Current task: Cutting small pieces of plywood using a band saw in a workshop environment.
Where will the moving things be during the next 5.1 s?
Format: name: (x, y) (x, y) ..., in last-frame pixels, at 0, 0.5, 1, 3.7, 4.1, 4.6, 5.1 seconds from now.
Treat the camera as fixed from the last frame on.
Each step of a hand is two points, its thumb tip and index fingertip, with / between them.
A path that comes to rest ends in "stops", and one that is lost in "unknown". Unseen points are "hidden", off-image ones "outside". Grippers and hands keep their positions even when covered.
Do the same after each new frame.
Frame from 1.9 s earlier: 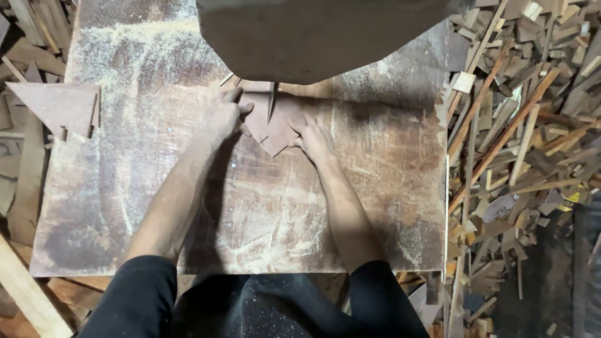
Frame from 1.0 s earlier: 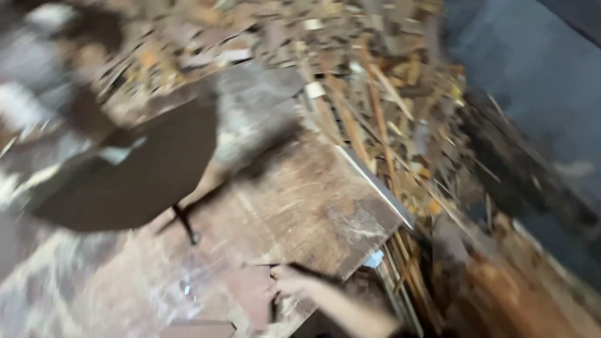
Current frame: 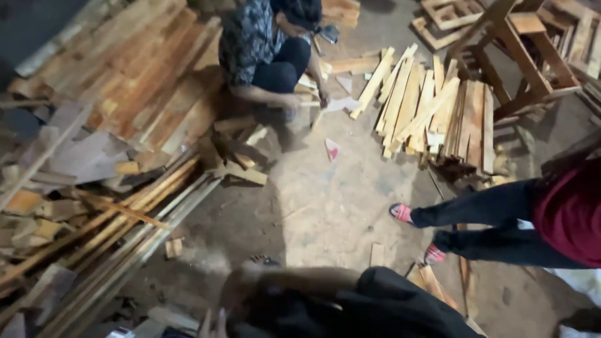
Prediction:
left hand: (228, 315)/(212, 308) outside outside outside outside outside outside
right hand: (228, 277)/(234, 271) (296, 210)/(298, 208) (180, 237)/(182, 241) outside outside outside outside

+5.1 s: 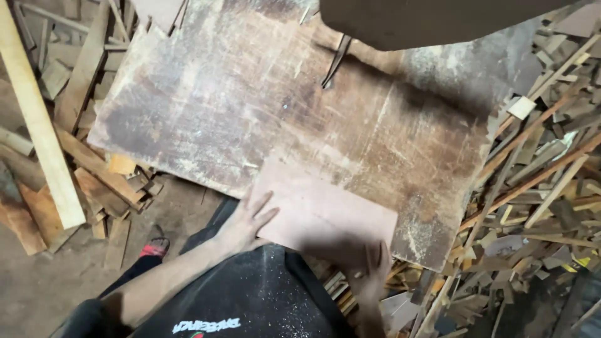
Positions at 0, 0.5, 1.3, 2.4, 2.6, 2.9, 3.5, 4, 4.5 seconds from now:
rectangular plywood board with dark stain: (324, 214) (301, 175) (321, 170) (323, 114) (323, 112) (324, 108) (327, 93) (331, 64) (400, 121)
left hand: (269, 246)/(277, 208) (251, 214)/(253, 170) (268, 199)/(272, 160) (274, 142)/(275, 100) (274, 140)/(274, 99) (274, 137)/(274, 97) (278, 121)/(278, 82) (284, 81)/(284, 39) (256, 137)/(252, 99)
right hand: (344, 267)/(366, 246) (320, 225)/(339, 202) (302, 215)/(318, 180) (311, 158)/(325, 119) (311, 156)/(325, 117) (313, 154)/(326, 114) (317, 138)/(329, 99) (327, 104)/(343, 62) (362, 136)/(388, 104)

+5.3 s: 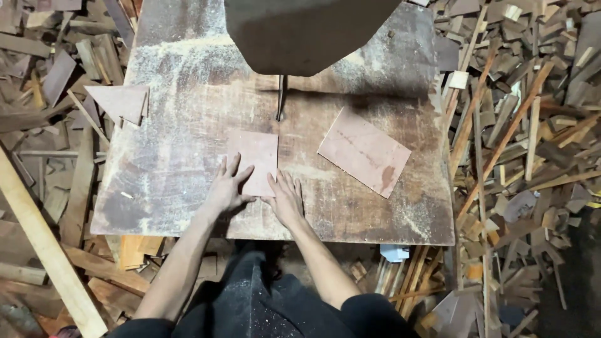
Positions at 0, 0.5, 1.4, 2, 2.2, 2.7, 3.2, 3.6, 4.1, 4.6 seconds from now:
rectangular plywood board with dark stain: (363, 152) (363, 152) (363, 152) (363, 152) (363, 152) (368, 154) (381, 151) stops
small plywood rectangle with diagonal pencil line: (252, 163) (258, 141) (256, 135) (255, 145) (264, 188) (278, 190) (293, 166) (295, 146) (296, 135) (294, 126)
left hand: (254, 203)/(252, 167) (258, 178)/(257, 144) (258, 171)/(256, 138) (261, 183)/(256, 150) (255, 226)/(255, 188) (266, 222)/(259, 197) (283, 200)/(276, 175) (283, 176)/(279, 156) (283, 166)/(281, 147) (271, 176)/(264, 159)
right hand: (262, 200)/(270, 173) (266, 175)/(273, 150) (264, 169)/(272, 145) (270, 178)/(272, 165) (275, 226)/(281, 210) (351, 175)/(362, 158) (288, 210)/(297, 178) (293, 180)/(298, 155) (288, 169)/(293, 144) (288, 161)/(293, 137)

